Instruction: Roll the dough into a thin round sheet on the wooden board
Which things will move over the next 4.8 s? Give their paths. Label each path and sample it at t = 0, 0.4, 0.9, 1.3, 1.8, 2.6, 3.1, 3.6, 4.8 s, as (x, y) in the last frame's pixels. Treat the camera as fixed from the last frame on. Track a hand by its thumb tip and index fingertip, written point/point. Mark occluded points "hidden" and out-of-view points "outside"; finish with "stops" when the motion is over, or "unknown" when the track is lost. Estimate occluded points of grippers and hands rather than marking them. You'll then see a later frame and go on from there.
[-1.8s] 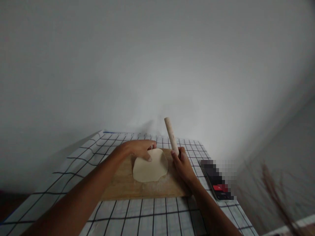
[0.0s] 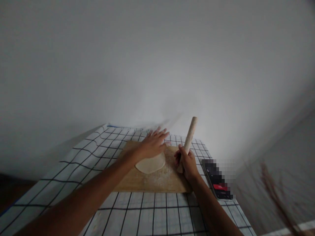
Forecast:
wooden rolling pin: (188, 144) (188, 143) (187, 143) (187, 142) (187, 142) (186, 143) (185, 142) (176, 144) (157, 161)
left hand: (167, 144)/(169, 136) (171, 158)/(173, 149) (169, 155)/(171, 147) (167, 151)/(168, 144) (153, 155)/(156, 145) (154, 156)/(156, 145) (153, 156)/(157, 147) (141, 138)/(147, 135) (146, 150)/(148, 146)
right hand: (181, 145)/(177, 154) (181, 144)/(178, 154) (180, 145)/(178, 155) (180, 145)/(178, 154) (180, 145)/(177, 154) (180, 145)/(177, 155) (178, 146)/(176, 155) (174, 153)/(177, 157) (169, 151)/(166, 150)

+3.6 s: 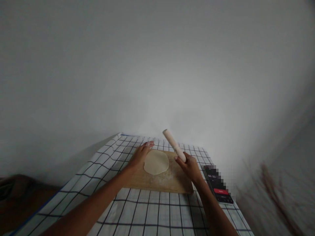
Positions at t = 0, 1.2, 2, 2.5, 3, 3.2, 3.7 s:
wooden rolling pin: (178, 149) (162, 166) (160, 161) (163, 164) (162, 169) (162, 170) (162, 163)
left hand: (149, 145)/(154, 143) (152, 156)/(154, 152) (150, 152)/(153, 151) (152, 156)/(154, 152) (153, 160)/(155, 155) (152, 161)/(155, 156) (154, 156)/(156, 152)
right hand: (176, 158)/(179, 161) (173, 157)/(170, 156) (169, 148)/(171, 151) (173, 156)/(171, 155) (174, 163)/(171, 159) (174, 167)/(171, 162) (171, 155)/(170, 154)

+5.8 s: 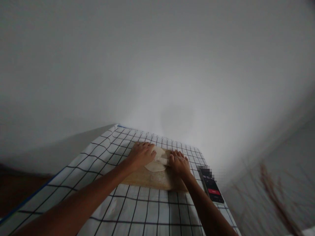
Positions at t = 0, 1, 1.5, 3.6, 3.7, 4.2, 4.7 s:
wooden rolling pin: (161, 160) (156, 173) (157, 167) (160, 155) (160, 157) (158, 165) (167, 162)
left hand: (153, 151)/(154, 148) (147, 170)/(152, 160) (150, 163)/(152, 157) (154, 146)/(155, 141) (154, 147)/(155, 141) (151, 163)/(154, 156) unknown
right hand: (172, 158)/(170, 156) (166, 179)/(165, 170) (166, 169)/(166, 162) (170, 153)/(169, 151) (170, 153)/(169, 152) (168, 169)/(167, 164) (178, 169)/(177, 165)

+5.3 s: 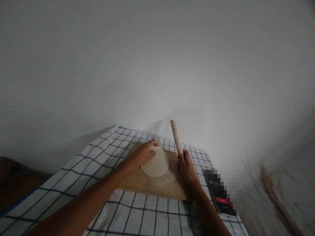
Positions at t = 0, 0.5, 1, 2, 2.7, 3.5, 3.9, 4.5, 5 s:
wooden rolling pin: (178, 143) (179, 143) (180, 146) (187, 146) (179, 148) (164, 172) (167, 171) (164, 160) (164, 161)
flat round dough sheet: (155, 163) (155, 169) (161, 178) (155, 171) stops
left hand: (153, 152)/(158, 145) (155, 155)/(157, 148) (166, 157)/(166, 154) (165, 167)/(168, 157) unknown
right hand: (182, 153)/(178, 154) (182, 152)/(179, 155) (169, 161)/(172, 163) (182, 154)/(183, 160) (180, 155)/(181, 163) (176, 160)/(175, 162) (174, 160)/(172, 160) (173, 153)/(171, 151) (175, 158)/(173, 156)

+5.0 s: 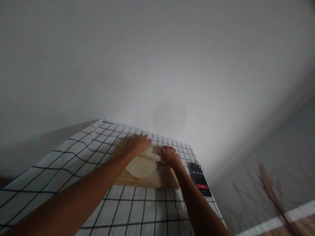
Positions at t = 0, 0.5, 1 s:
right hand: (163, 153)/(161, 151) (158, 165)/(159, 158) (162, 145)/(163, 147)

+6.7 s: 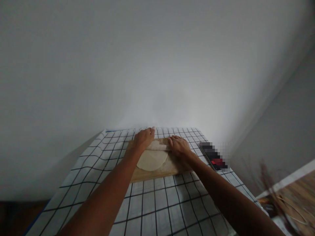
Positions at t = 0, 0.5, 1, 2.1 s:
wooden rolling pin: (158, 147) (159, 144) (159, 153) (157, 156)
right hand: (170, 139)/(169, 140) (168, 136)/(169, 137) (168, 154)/(169, 149) (167, 147)/(167, 144)

